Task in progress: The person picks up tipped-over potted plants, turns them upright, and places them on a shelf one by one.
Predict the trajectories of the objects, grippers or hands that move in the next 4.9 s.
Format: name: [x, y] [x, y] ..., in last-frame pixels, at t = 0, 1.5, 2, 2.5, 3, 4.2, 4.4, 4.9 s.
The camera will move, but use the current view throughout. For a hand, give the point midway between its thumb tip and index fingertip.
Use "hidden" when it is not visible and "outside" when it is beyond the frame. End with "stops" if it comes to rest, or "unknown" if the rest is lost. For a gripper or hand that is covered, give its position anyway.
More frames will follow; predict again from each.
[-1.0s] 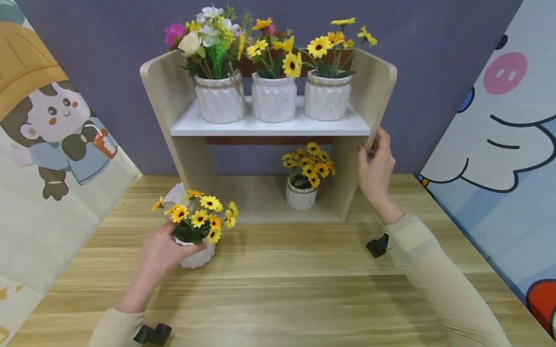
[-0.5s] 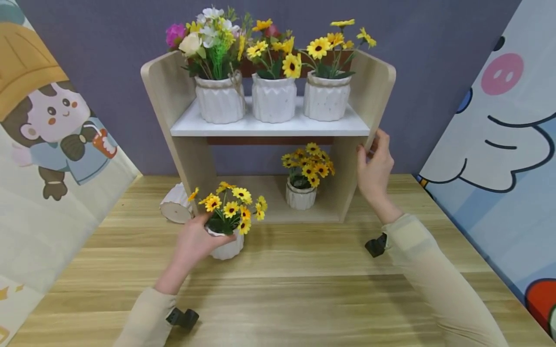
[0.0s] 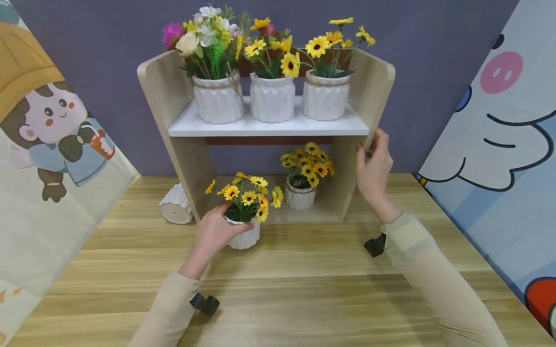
white pot of yellow sunflowers: [244, 217] [265, 190] [270, 184] stops
left hand: [243, 215] [267, 189] [269, 183] [271, 182] [265, 185] [220, 202] [205, 205] [174, 192]

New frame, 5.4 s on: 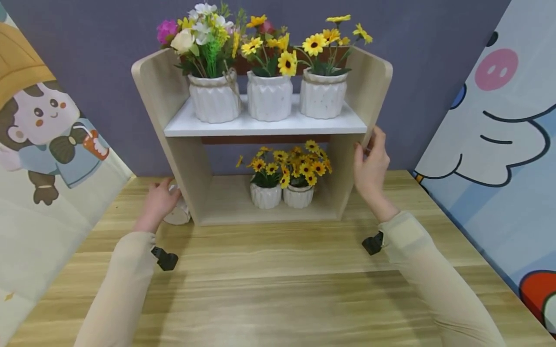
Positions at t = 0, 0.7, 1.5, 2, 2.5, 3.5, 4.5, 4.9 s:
white pot with red succulent: [176, 205] [179, 206] [175, 212] [172, 224] [171, 230] [175, 231] [179, 234] [194, 236]
left hand: [174, 182] [181, 187] [173, 201] [167, 221] [162, 225] [168, 222] [175, 223] [191, 224]

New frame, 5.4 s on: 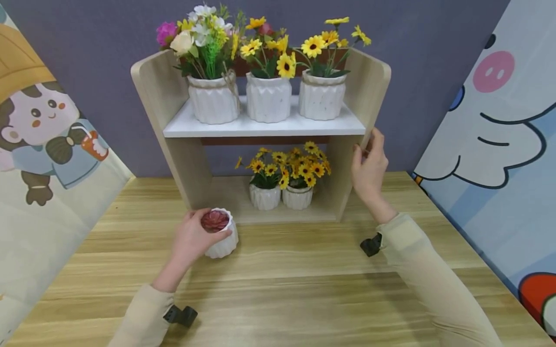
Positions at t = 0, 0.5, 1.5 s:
white pot with red succulent: [219, 232] [229, 218] [235, 200]
left hand: [220, 222] [232, 209] [238, 190]

